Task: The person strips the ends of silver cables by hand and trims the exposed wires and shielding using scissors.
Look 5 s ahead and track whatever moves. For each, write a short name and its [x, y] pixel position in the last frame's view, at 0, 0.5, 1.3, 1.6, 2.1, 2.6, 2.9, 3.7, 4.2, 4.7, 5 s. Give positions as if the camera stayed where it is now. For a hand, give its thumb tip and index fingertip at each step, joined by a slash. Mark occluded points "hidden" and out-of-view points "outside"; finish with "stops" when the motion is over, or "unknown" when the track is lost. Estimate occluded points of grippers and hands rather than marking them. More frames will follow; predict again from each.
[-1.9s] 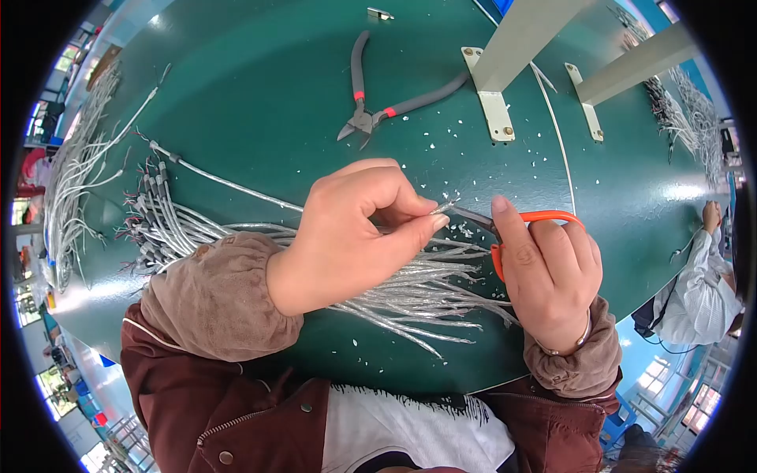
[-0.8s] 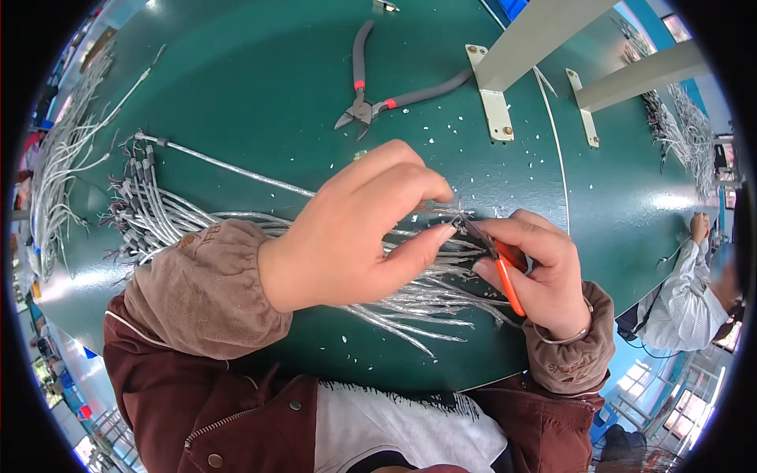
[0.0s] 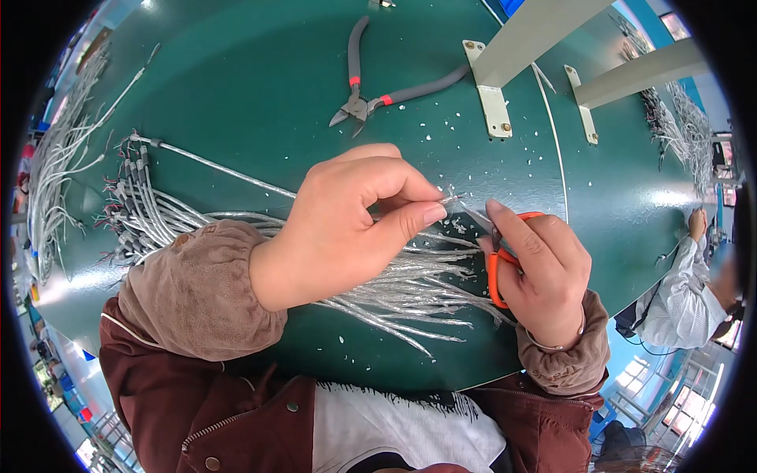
orange-handled scissors: [499, 245] [498, 244] [502, 243] [499, 244] [500, 233] [500, 249] [500, 257] [517, 268] [513, 284] [512, 281] [504, 246]
silver cable: [289, 194] [290, 194] [292, 194] [292, 193] [293, 175] stops
left hand: [432, 215]/[429, 202] [435, 222]/[427, 206] [438, 220]/[427, 206] [436, 223]/[425, 209] [419, 196]/[427, 132] [396, 209]/[380, 78] [505, 223]/[505, 152] [560, 240]/[575, 186] [547, 230]/[562, 177] [558, 231]/[573, 183] [581, 247]/[606, 189]

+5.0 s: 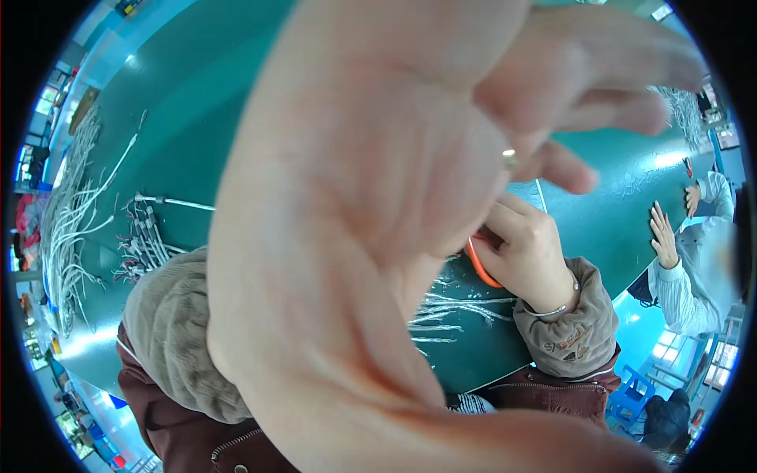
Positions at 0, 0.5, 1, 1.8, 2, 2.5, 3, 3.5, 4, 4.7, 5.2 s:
orange-handled scissors: [475, 250] [487, 213] [501, 192] stops
silver cable: [206, 207] [206, 207] [222, 204] [224, 228] [245, 227] [266, 238] [286, 234] [287, 242] [289, 244] [288, 243] [282, 238]
silver cable: hidden hidden hidden [597, 208] [569, 186] stops
silver cable: hidden hidden hidden [602, 214] [629, 151] stops
left hand: [516, 234]/[536, 171] [354, 231]/[370, 211] [253, 188]/[257, 150] [301, 206]/[312, 186] [325, 219]/[336, 197] [384, 243]/[393, 228] [402, 246]/[410, 229] [412, 248]/[416, 242] [425, 263]/[428, 245] [416, 256]/[419, 245] [406, 243]/[408, 232]
right hand: [473, 235]/[463, 208] [492, 220]/[487, 186] [441, 297]/[415, 265] [652, 222]/[648, 211] [606, 197]/[603, 169] [513, 193]/[503, 174] [446, 244]/[446, 230] [445, 252]/[447, 232] [445, 258]/[444, 248] [487, 222]/[475, 207] [520, 200]/[496, 163]

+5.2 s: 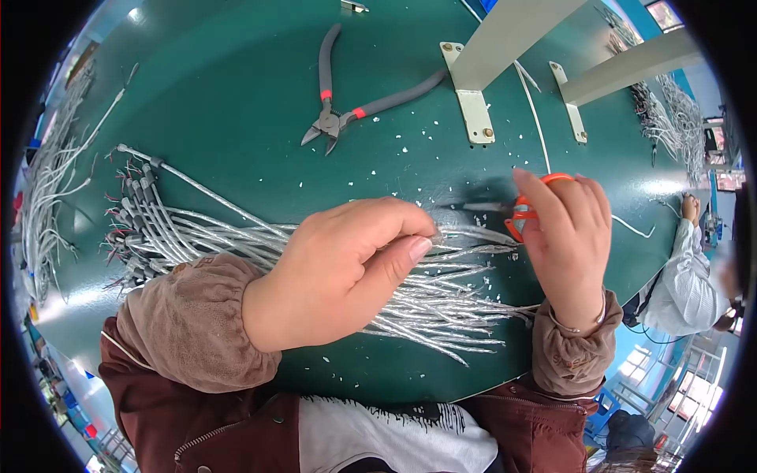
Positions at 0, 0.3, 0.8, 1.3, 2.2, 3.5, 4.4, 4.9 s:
orange-handled scissors: [520, 208] [521, 240] [501, 246] [499, 249] [505, 257] [504, 252] [499, 255] [495, 258]
left hand: [420, 250]/[423, 236] [417, 241]/[419, 232] [416, 238]/[420, 226] [416, 241]/[422, 227] [420, 242]/[424, 223] [424, 245]/[425, 228] [422, 251]/[423, 232] [404, 247]/[412, 244]
right hand: [538, 214]/[525, 173] [523, 246]/[513, 206] [501, 258]/[494, 215] [499, 263]/[489, 217] [497, 269]/[489, 229] [507, 266]/[500, 216] [508, 265]/[492, 222] [496, 269]/[482, 230]

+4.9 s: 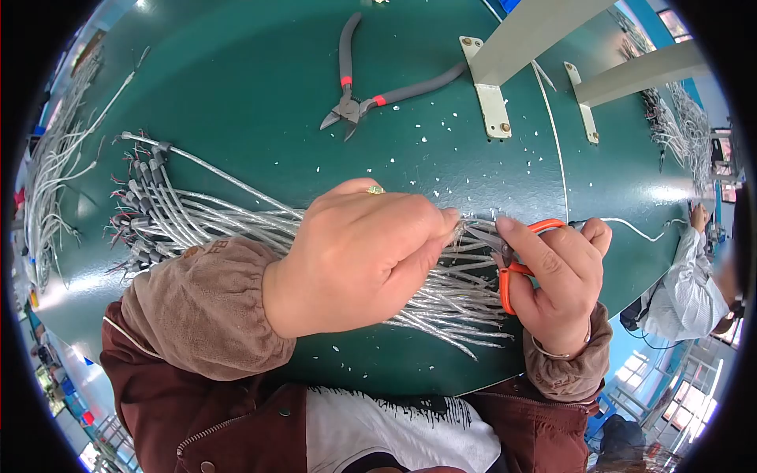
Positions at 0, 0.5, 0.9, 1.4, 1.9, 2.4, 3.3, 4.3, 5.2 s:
left hand: [425, 235]/[435, 231] [420, 231]/[434, 216] [439, 233]/[435, 214] [440, 236]/[436, 215] [445, 239]/[439, 225] [439, 240]/[434, 227] [448, 229]/[436, 219] [446, 240]/[435, 227] [444, 237]/[440, 225]
right hand: [511, 261]/[502, 221] [507, 272]/[493, 236] [517, 261]/[510, 222] [525, 263]/[524, 221] [522, 258]/[522, 216] [505, 270]/[493, 232] [500, 269]/[502, 230] [503, 263]/[495, 221] [516, 256]/[513, 218]

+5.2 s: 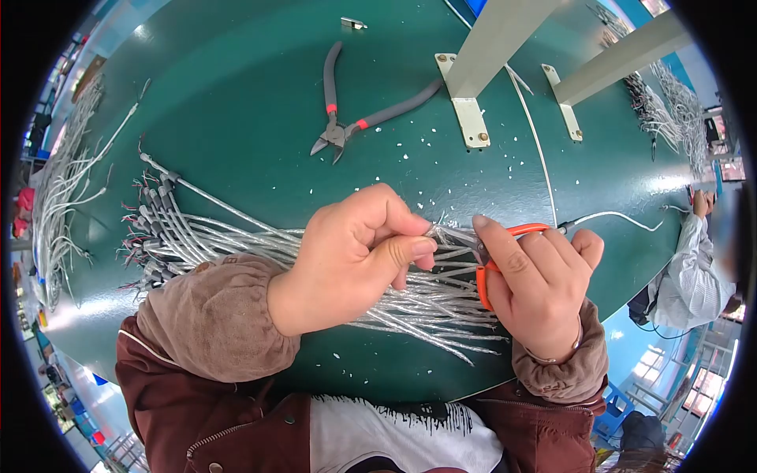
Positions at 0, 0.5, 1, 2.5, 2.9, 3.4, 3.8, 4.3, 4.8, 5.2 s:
orange-handled scissors: [491, 253] [485, 274] [497, 238] [474, 255] [479, 256] [505, 239] [502, 244] stops
silver cable: [277, 232] [279, 230] [276, 228] [300, 210] [294, 201] stops
left hand: [421, 244]/[416, 234] [415, 242]/[414, 232] [415, 232]/[412, 221] [439, 249]/[440, 248] [427, 229]/[440, 226] [418, 218]/[436, 212] [426, 224]/[439, 217] [433, 221]/[443, 213] [433, 227]/[440, 216] [437, 232]/[440, 224]
right hand: [498, 258]/[485, 222] [475, 285]/[461, 255] [496, 249]/[486, 211] [498, 252]/[491, 217] [499, 267]/[486, 229] [510, 274]/[507, 205] [510, 257]/[500, 220] [509, 252]/[501, 212] [511, 253]/[500, 215] [509, 259]/[499, 216]

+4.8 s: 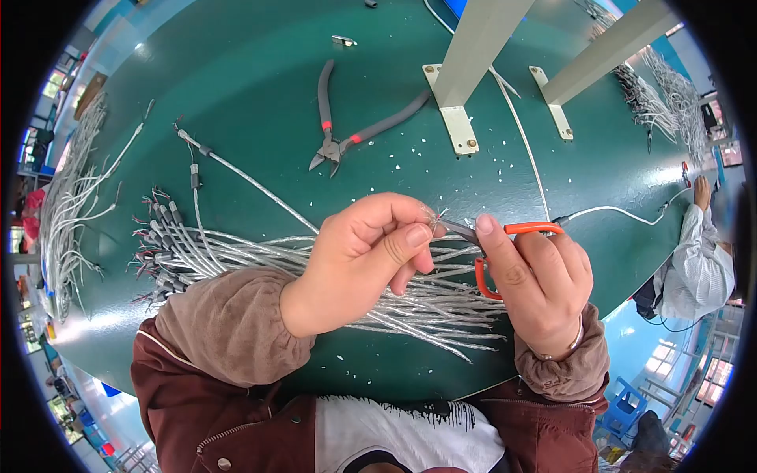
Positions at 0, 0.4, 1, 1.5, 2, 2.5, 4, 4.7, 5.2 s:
orange-handled scissors: [492, 242] [488, 244] [467, 233] [503, 216] stops
silver cable: [296, 215] [297, 214] [297, 220] [295, 238] [316, 242] [317, 240] [314, 234] [316, 231] [318, 229]
left hand: [421, 231]/[428, 221] [425, 236]/[429, 229] [430, 247]/[428, 228] [430, 249]/[425, 242] [428, 248]/[428, 240] [427, 254]/[424, 246] [426, 246]/[420, 234] unknown
right hand: [500, 253]/[483, 217] [499, 258]/[482, 218] [484, 255]/[470, 210] [457, 266]/[459, 237] [468, 257]/[458, 248] [463, 262]/[451, 249] [582, 194]/[580, 190] [584, 226]/[579, 223] [584, 161]/[576, 152]

